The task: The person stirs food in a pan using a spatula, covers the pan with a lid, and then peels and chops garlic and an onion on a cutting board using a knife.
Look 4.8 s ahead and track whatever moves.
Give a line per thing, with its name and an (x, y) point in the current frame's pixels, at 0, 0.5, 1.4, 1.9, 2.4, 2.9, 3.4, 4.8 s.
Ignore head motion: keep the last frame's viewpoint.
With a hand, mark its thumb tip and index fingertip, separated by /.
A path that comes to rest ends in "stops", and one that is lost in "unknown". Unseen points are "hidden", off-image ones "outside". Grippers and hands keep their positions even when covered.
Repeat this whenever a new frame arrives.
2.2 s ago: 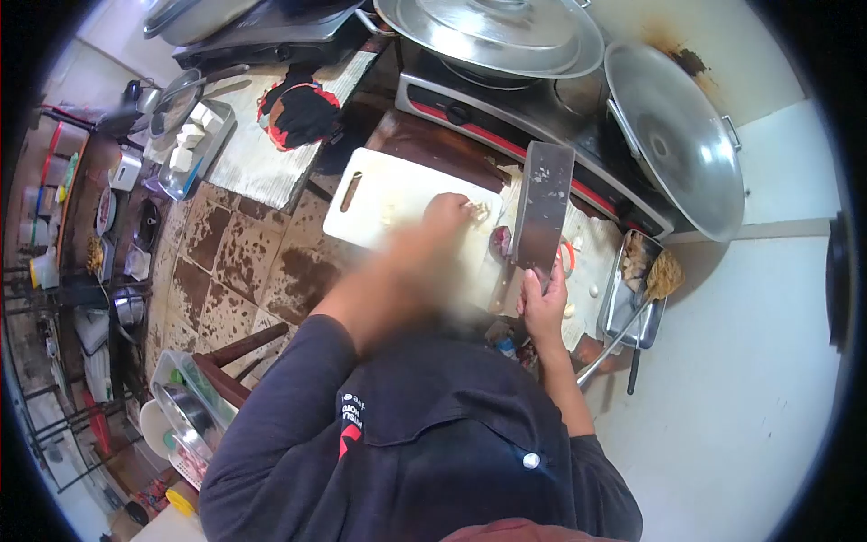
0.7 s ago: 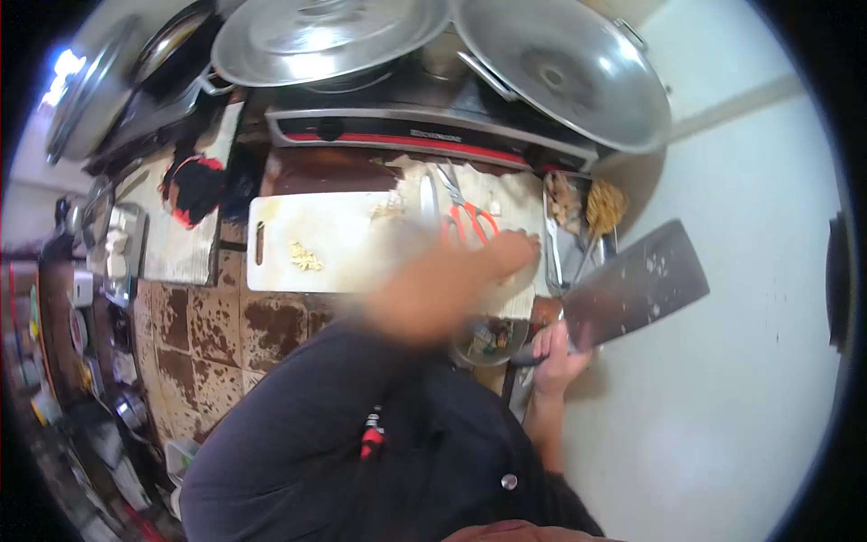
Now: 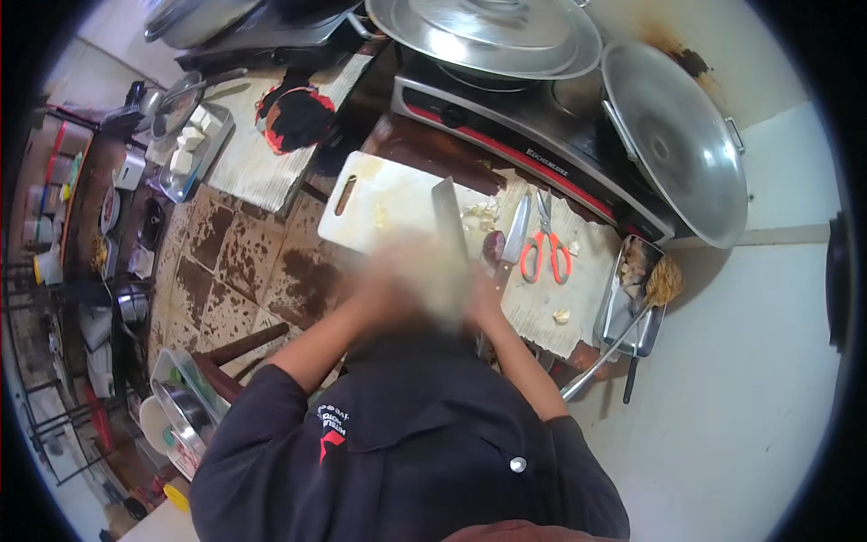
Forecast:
steel cleaver: (450, 224) (465, 189) (412, 265) (419, 236) (491, 196) (443, 197) (427, 184) (427, 184)
left hand: (421, 266)/(423, 255) (447, 284)/(443, 272) (401, 313)/(389, 319) (392, 305)/(395, 325) (425, 250)/(418, 248) (402, 221)/(410, 219) (395, 241)/(401, 234) (398, 230)/(398, 225)
right hand: (463, 272)/(469, 271) (443, 248)/(444, 241) (375, 165)/(410, 118) (434, 274)/(462, 244) (481, 253)/(476, 262) (455, 245)/(464, 218) (417, 225)/(418, 214) (417, 229)/(420, 225)

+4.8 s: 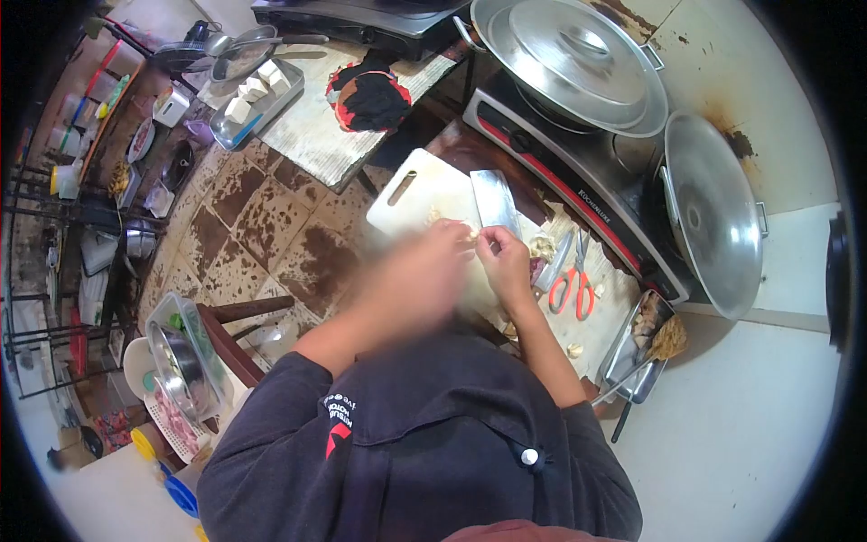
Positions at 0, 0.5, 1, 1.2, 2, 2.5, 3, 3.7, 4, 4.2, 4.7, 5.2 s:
steel cleaver: (493, 201) (493, 201) (493, 201) (493, 201) (494, 215) (465, 224) (450, 205) (449, 211) (485, 214) (518, 248) (604, 366) (601, 293)
garlic clove: (473, 238) (471, 233) (470, 222) (464, 226) (459, 226) hidden hidden hidden hidden hidden hidden hidden
red onion: (536, 268) (536, 268) (536, 268) (536, 268) (536, 268) (536, 268) (536, 268) (536, 268) (536, 268) (536, 268) (550, 271) (565, 274)
left hand: (452, 235)/(452, 230) (448, 234)/(453, 233) (469, 218)/(469, 221) (455, 219)/(457, 221) (447, 216)/(449, 207) (453, 236)/(452, 224) (450, 237)/(449, 228) (442, 239)/(435, 187) (454, 222)/(454, 181) (491, 205)/(498, 183) (535, 288)/(540, 279) (555, 278)/(562, 275)
right hand: (479, 239)/(481, 236) (481, 229)/(480, 234) (474, 221)/(474, 228) (485, 225)/(479, 226) (499, 263)/(511, 241) (482, 268)/(487, 261) (469, 252)/(473, 245) (452, 252)/(461, 235) (475, 281)/(486, 268) (495, 305)/(511, 296) (540, 367)/(572, 355) (559, 339)/(601, 319)

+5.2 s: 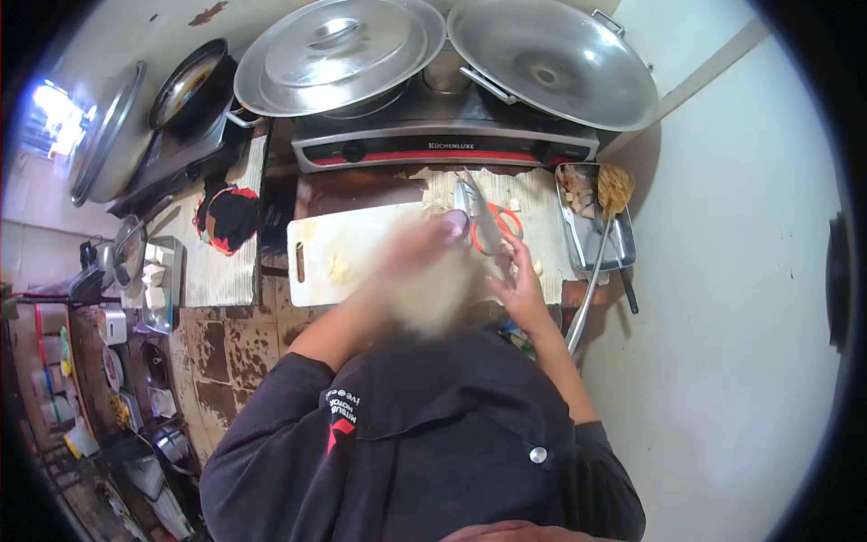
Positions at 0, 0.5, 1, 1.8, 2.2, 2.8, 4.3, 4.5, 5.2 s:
steel cleaver: (484, 217) (445, 262) (451, 246) (485, 209) (536, 189) (508, 200) (460, 209) (496, 185) (526, 178)
red onion: (454, 225) (475, 226) (488, 226) (490, 237) (491, 241) (475, 236) (489, 235) stops
left hand: (448, 235)/(456, 226) (486, 237)/(485, 231) (494, 231)/(502, 226) (500, 233)/(510, 225) (472, 229)/(486, 240) (467, 216)/(483, 229) (468, 209)/(481, 214) (485, 209)/(493, 219) (490, 243)/(494, 232)
right hand: (485, 282)/(509, 235) (459, 302)/(497, 222) (458, 296)/(508, 217) (476, 268)/(515, 217) (546, 237)/(519, 232) (518, 243)/(499, 239) (465, 262)/(501, 217) (501, 240)/(493, 240) (531, 211)/(510, 226)

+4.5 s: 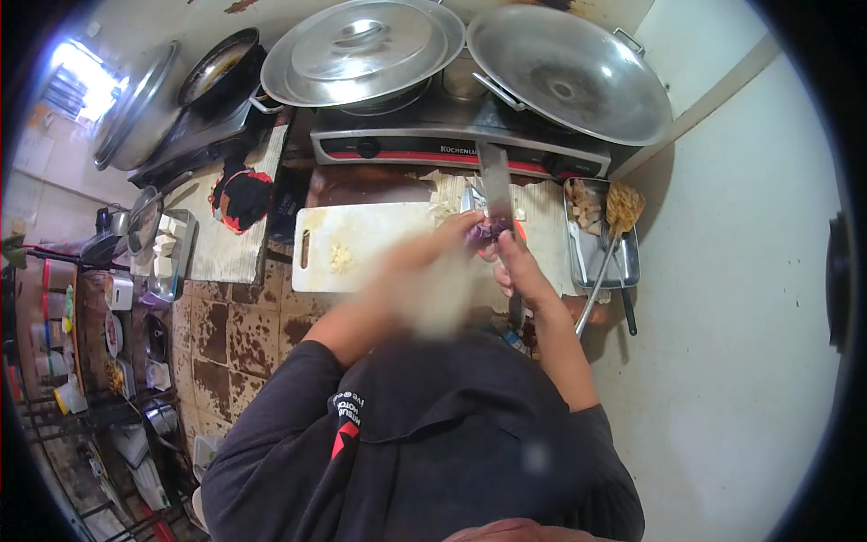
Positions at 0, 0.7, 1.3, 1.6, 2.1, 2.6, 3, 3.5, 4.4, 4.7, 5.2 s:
steel cleaver: (496, 186) (527, 182) (492, 205) (435, 233) (448, 218) (493, 197) (454, 217) (501, 196) (487, 202) (491, 207) (430, 227)
red onion: (480, 236) (480, 234) (459, 227) (467, 224) (466, 225) (465, 227) (474, 214) (471, 222) (456, 225) (441, 233) (408, 237)
left hand: (484, 210)/(492, 220) (486, 244)/(493, 234) (451, 209)/(467, 213) (456, 209)/(489, 217) (456, 218)/(482, 223) (456, 207)/(481, 211) (449, 213)/(474, 214) (456, 212)/(484, 220) (443, 220)/(462, 215) (426, 227)/(441, 232) (384, 231)/(374, 230)
right hand: (495, 239)/(489, 242) (528, 214)/(509, 230) (492, 236)/(505, 221) (454, 284)/(489, 221) (457, 270)/(484, 217) (498, 246)/(496, 230) (456, 265)/(483, 228) (507, 231)/(481, 252) (489, 237)/(482, 236) (497, 232)/(489, 255) (446, 265)/(452, 242)

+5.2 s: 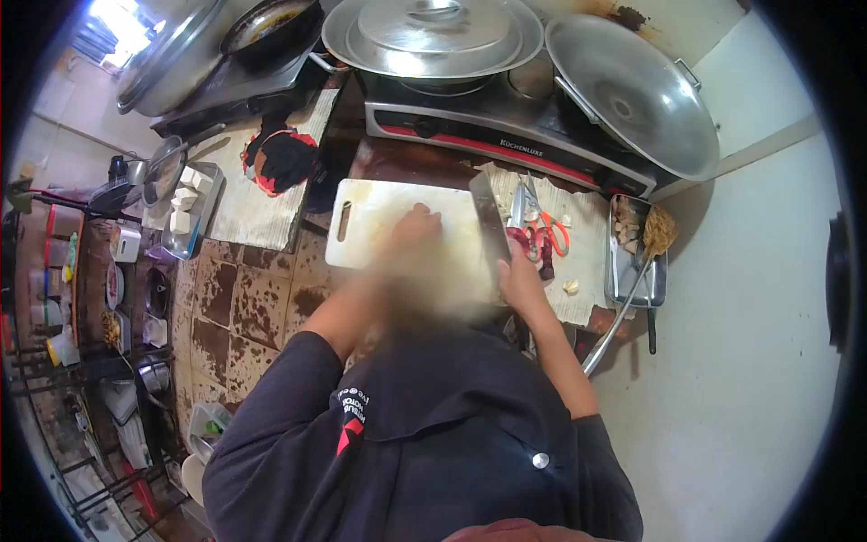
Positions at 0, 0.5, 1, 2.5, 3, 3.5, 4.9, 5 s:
steel cleaver: (489, 221) (432, 223) (432, 225) (417, 215) (406, 214) (406, 202) (449, 233) (455, 234)
red onion: (460, 226) (427, 225) (427, 228) (420, 230) stops
left hand: (435, 216)/(423, 213) (422, 236)/(421, 222) (422, 236)/(420, 226) (412, 238)/(410, 229) (410, 240)/(407, 230) (409, 240)/(406, 232) (423, 258)/(414, 246) (437, 258)/(428, 248)
right hand: (500, 262)/(509, 239) (452, 280)/(449, 229) (444, 282)/(444, 231) (437, 266)/(428, 221) (432, 268)/(417, 222) (431, 249)/(419, 207) (455, 282)/(471, 241) (459, 280)/(477, 241)

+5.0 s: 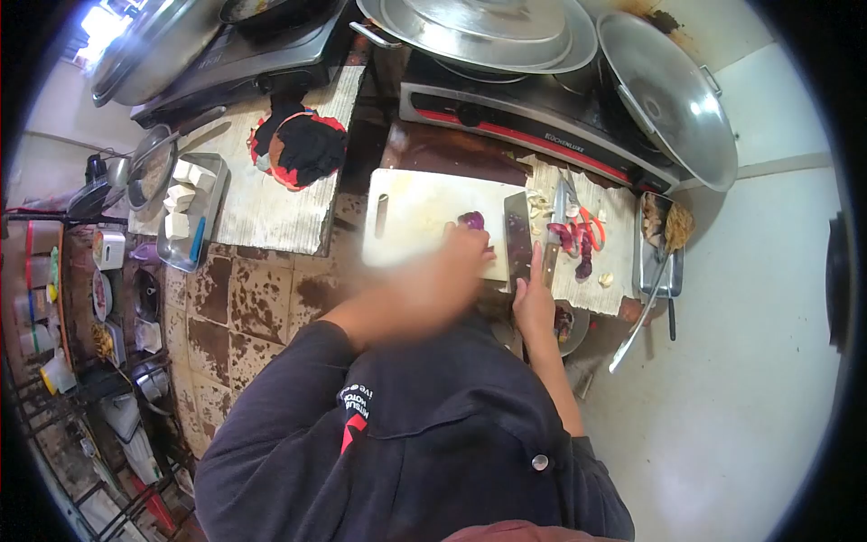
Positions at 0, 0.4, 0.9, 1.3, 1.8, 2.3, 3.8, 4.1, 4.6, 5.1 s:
steel cleaver: (518, 236) (497, 269) (514, 250) (542, 256) (504, 271) (499, 220) (474, 197) (474, 191) (467, 204) (477, 189)
small red onion piece: (488, 251) (496, 248) (507, 245) (515, 243) stops
left hand: (492, 258)/(482, 247) (468, 230)/(483, 214) (469, 241)/(470, 227) (479, 256)/(475, 244) (467, 231)/(485, 223) (474, 234)/(475, 216) (469, 235)/(468, 236) (468, 235)/(464, 235) (468, 226)/(461, 227) (462, 223)/(460, 221)
right hand: (521, 283)/(541, 245) (515, 320)/(525, 277) (526, 299)/(538, 260) (541, 302)/(566, 266) (517, 321)/(533, 281) (512, 285)/(517, 233) (496, 257)/(493, 208) (488, 247)/(490, 202) (494, 261)/(487, 218) (490, 244)/(496, 200)

